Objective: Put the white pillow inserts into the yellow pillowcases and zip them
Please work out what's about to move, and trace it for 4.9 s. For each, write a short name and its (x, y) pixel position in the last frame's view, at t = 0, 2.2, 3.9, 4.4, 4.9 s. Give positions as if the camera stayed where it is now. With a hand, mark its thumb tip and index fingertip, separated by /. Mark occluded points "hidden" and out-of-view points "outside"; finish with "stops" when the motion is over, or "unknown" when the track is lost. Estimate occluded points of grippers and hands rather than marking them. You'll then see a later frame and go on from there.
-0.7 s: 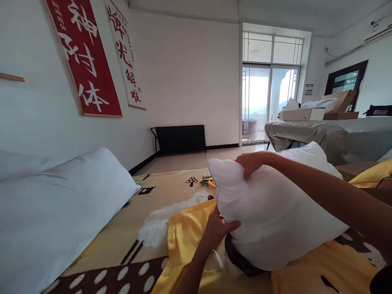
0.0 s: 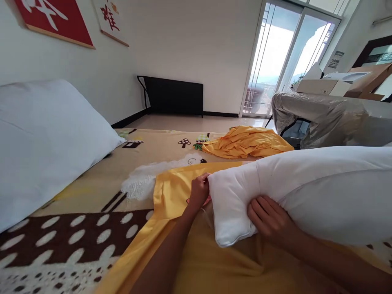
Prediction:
white pillow insert: (306, 192) (316, 207) (300, 174) (302, 175) (327, 192)
yellow printed pillowcase: (224, 257) (232, 245) stops
left hand: (211, 181)/(215, 184) (214, 169)/(223, 168) (214, 175)/(212, 177) (217, 174)/(215, 178) (216, 181)/(218, 184)
right hand: (257, 215)/(246, 211) (252, 189)/(256, 191) (225, 174)/(226, 170) (223, 177)/(228, 178) (244, 180)/(243, 181)

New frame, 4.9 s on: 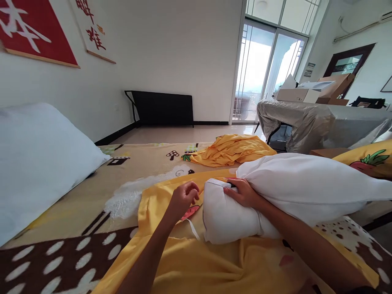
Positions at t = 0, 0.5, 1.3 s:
white pillow insert: (294, 193) (311, 196) (307, 194)
yellow printed pillowcase: (224, 257) (223, 241) (223, 242)
left hand: (198, 192)/(201, 194) (220, 204)/(213, 215) (215, 202)/(211, 211)
right hand: (224, 189)/(225, 189) (254, 175)/(261, 185) (257, 168)/(262, 180)

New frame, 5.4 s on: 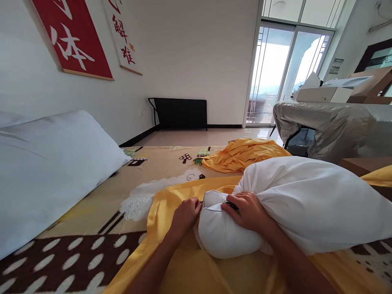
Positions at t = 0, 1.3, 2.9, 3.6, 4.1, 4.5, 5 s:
white pillow insert: (303, 204) (304, 207) (325, 211) (333, 210) (345, 224) (346, 221) (335, 223)
yellow printed pillowcase: (224, 268) (219, 278) outside outside (200, 281) (192, 240) (201, 274)
left hand: (199, 205)/(198, 212) (211, 210)/(214, 214) (219, 192)/(219, 186) (220, 200)/(216, 201) (220, 180)/(213, 180) (256, 191)/(253, 187) (223, 204)/(222, 205)
right hand: (223, 206)/(231, 210) (219, 212)/(221, 216) (216, 212)/(219, 211) (243, 188)/(241, 177) (245, 215)/(238, 204) (235, 206)/(230, 204) (238, 198)/(238, 199)

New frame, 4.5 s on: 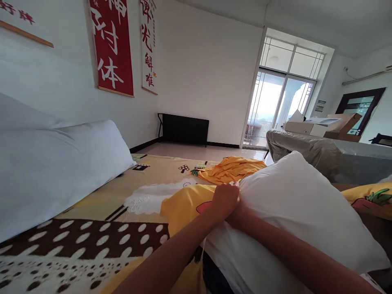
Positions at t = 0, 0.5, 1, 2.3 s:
white pillow insert: (294, 216) (292, 222) (293, 222) (286, 208)
yellow printed pillowcase: (187, 220) (189, 250) (194, 230) (219, 266)
left hand: (235, 191)/(234, 189) (212, 200)/(211, 203) (231, 205)/(232, 204) (219, 241)/(214, 241)
right hand: (221, 204)/(217, 203) (224, 200)/(224, 202) (225, 199)/(225, 197) (244, 227)/(231, 218)

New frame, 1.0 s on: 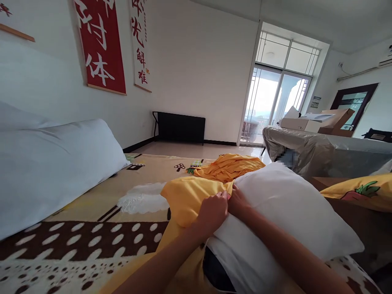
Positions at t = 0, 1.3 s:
white pillow insert: (285, 216) (277, 203)
yellow printed pillowcase: (187, 229) (210, 263)
left hand: (224, 202)/(225, 201) (210, 238)/(206, 238)
right hand: (218, 196)/(219, 194) (236, 223)/(224, 215)

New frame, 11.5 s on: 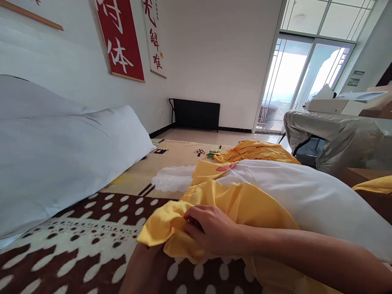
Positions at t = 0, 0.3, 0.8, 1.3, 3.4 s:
yellow printed pillowcase: (233, 212) (228, 206) (218, 206) (219, 207) (223, 213)
right hand: (184, 227)/(189, 230) (194, 244)/(193, 236) (217, 232)/(221, 238) (243, 235)/(235, 229) (222, 173)/(219, 176)

